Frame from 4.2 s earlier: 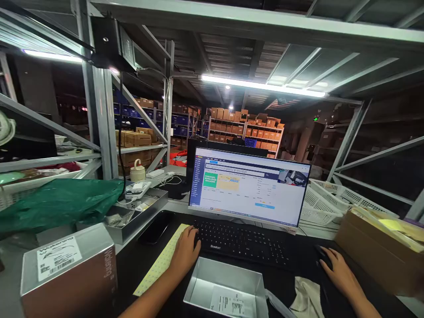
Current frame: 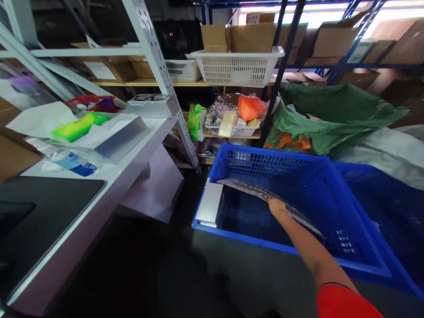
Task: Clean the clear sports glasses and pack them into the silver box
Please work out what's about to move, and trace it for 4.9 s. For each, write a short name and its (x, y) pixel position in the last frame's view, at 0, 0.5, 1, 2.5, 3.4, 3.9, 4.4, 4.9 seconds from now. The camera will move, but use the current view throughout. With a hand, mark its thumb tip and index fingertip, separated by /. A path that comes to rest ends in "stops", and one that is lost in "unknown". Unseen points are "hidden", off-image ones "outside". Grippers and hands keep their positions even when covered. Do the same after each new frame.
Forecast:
cardboard sheet with barcode labels: (268, 200) (266, 213) (229, 232) (230, 221) (232, 222) (234, 220) (238, 218) (234, 220)
right hand: (266, 204)/(269, 200) (288, 260)/(268, 243) (244, 279)/(230, 270) (242, 282)/(233, 275) (242, 284)/(233, 275) (242, 285)/(233, 275) (241, 287)/(234, 277) (244, 285)/(234, 277)

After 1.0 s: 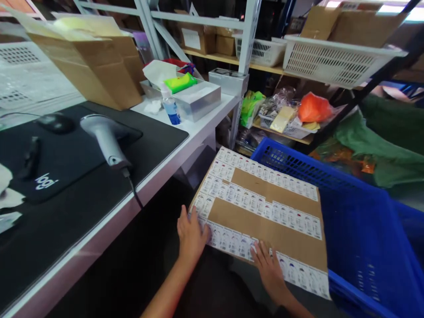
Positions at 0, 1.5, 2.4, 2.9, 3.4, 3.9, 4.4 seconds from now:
cardboard sheet with barcode labels: (262, 216) (259, 208) (263, 209) (266, 209) (270, 208) (266, 208) (266, 206)
left hand: (204, 222)/(193, 208) (225, 214)/(221, 204) (213, 197)/(205, 190) (204, 185)/(204, 188) (205, 186)/(205, 188) (207, 186)/(206, 187) (213, 191)/(200, 183)
right hand: (261, 262)/(250, 248) (257, 263)/(249, 254) (256, 265)/(249, 254) (255, 266)/(249, 254) (254, 267)/(249, 256) (257, 267)/(250, 256) (259, 265)/(251, 254)

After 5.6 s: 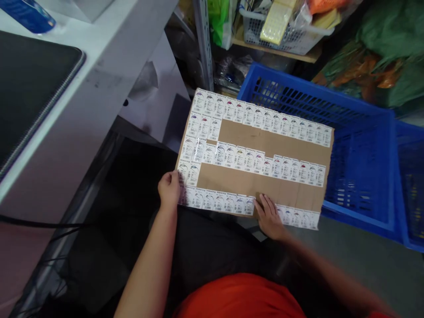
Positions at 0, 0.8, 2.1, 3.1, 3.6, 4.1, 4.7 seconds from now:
cardboard sheet with barcode labels: (255, 159) (257, 164) (259, 166) (260, 161) (247, 160) (241, 161) (247, 166)
left hand: (175, 172)/(179, 176) (186, 171)/(174, 162) (211, 181)/(212, 172) (211, 178)/(213, 171) (212, 177)/(213, 170) (216, 177)/(214, 168) (215, 177)/(214, 167)
right hand: (263, 213)/(255, 200) (262, 213)/(256, 200) (263, 212)/(255, 201) (262, 211)/(254, 200) (262, 210)/(253, 198) (262, 221)/(260, 205) (324, 180)/(333, 175)

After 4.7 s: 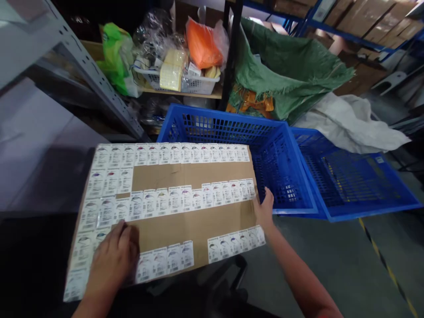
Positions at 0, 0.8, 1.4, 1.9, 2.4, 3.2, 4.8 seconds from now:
cardboard sheet with barcode labels: (172, 210) (180, 201) (164, 206) (150, 204) (150, 204) (149, 202) (141, 207)
left hand: (132, 241)/(131, 226) (132, 241)/(131, 223) (198, 243)/(191, 222) (191, 237)/(182, 217) (188, 234)/(183, 218) (201, 243)/(193, 214) (183, 231)/(183, 218)
right hand: (253, 195)/(262, 186) (257, 188)/(255, 185) (227, 184)/(227, 182) (207, 182)/(209, 180) (209, 183)/(212, 180) (211, 184)/(217, 176) (182, 268)/(201, 265)

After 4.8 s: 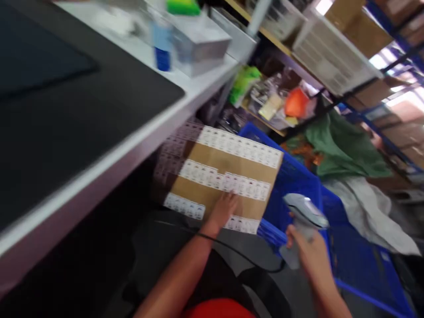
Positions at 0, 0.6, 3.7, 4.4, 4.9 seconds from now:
gray handheld barcode scanner: (302, 224) (250, 210) (98, 54) stops
left hand: (236, 213)/(240, 204) (233, 205)/(238, 198) unknown
right hand: (291, 226)/(293, 232) (250, 217)/(249, 214) unknown

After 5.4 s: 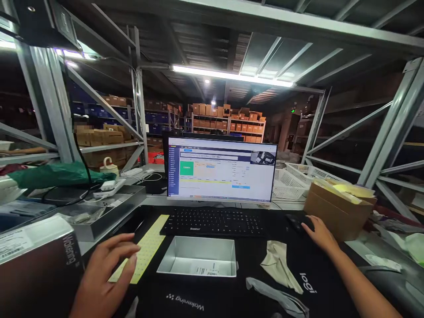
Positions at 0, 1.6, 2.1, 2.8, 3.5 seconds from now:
black computer mouse: (307, 223) (293, 222) (293, 222) (297, 219) (293, 222)
right hand: (302, 222)/(302, 217) (293, 224)/(291, 215) (293, 224)/(293, 216) (295, 219)/(295, 211) (318, 314)/(296, 299)

